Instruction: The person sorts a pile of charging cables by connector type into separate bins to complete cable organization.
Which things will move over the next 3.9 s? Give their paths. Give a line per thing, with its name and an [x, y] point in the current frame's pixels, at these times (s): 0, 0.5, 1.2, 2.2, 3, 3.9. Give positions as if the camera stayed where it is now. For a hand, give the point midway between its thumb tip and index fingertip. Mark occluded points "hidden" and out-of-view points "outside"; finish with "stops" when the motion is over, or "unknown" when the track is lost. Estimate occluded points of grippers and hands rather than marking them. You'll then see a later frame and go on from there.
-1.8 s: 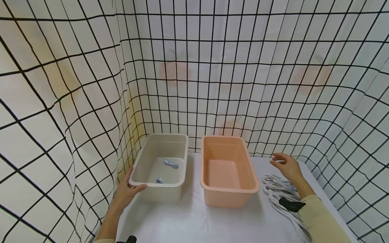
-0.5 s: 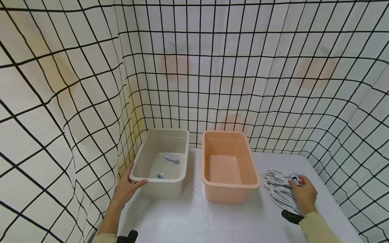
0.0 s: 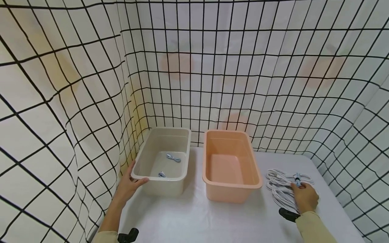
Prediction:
small blue cable with black strap: [298, 180] [297, 179] [293, 172] [281, 152] [268, 145] [246, 140]
right hand: [300, 183] [305, 183] [303, 174] [291, 154] [277, 147] [256, 140]

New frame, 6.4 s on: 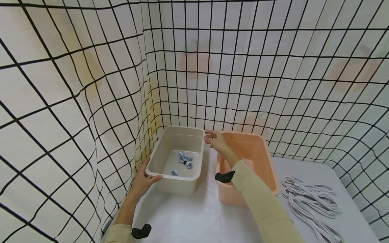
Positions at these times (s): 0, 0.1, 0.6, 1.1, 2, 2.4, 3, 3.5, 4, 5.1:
left hand: [158, 166] [158, 166] [159, 165] [164, 160] [183, 158] [197, 158] [221, 167] [228, 170] stops
right hand: [207, 135] [207, 136] [204, 140] [210, 139] [222, 138] [232, 139] [253, 140] [273, 146] [283, 155] [302, 181]

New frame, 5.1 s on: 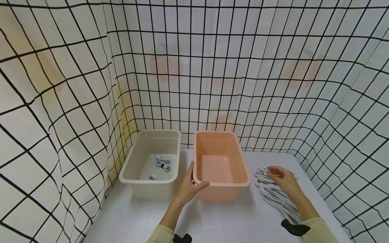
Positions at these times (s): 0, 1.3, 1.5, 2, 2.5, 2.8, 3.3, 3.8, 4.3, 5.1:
looped white cable bundle: [277, 196] [277, 196] [277, 196] [277, 196] [281, 199] [278, 197] [275, 191] [275, 185] [273, 177] [268, 165]
right hand: [269, 170] [282, 191] [283, 193] [284, 200] [284, 200] [283, 200] [281, 193] [281, 189] [280, 180] [273, 166]

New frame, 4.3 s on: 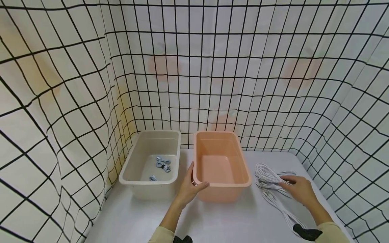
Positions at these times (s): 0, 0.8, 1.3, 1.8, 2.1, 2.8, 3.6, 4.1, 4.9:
looped white cable bundle: [274, 178] [268, 165] [257, 157] [246, 154] [238, 151] [210, 171] stops
right hand: [281, 180] [273, 166] [264, 160] [253, 156] [244, 153] [223, 149] [229, 153] [234, 152] [242, 155]

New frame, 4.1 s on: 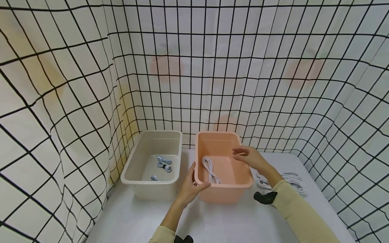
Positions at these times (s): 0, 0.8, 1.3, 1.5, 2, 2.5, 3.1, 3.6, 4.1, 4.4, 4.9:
right hand: [235, 153] [244, 156] [252, 158] [255, 160] [262, 165] [269, 171] [278, 182] [285, 200] [282, 206] stops

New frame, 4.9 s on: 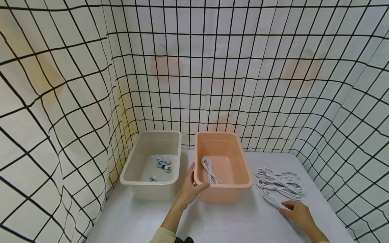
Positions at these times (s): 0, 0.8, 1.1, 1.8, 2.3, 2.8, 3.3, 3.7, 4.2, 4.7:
long white cable bundle: [284, 209] [284, 196] [282, 194] [283, 183] [281, 174] [273, 167] [265, 161] [257, 157] [250, 155] [242, 152]
right hand: [282, 206] [282, 195] [279, 193] [280, 182] [278, 173] [269, 165] [261, 160] [254, 156] [245, 154] [237, 149]

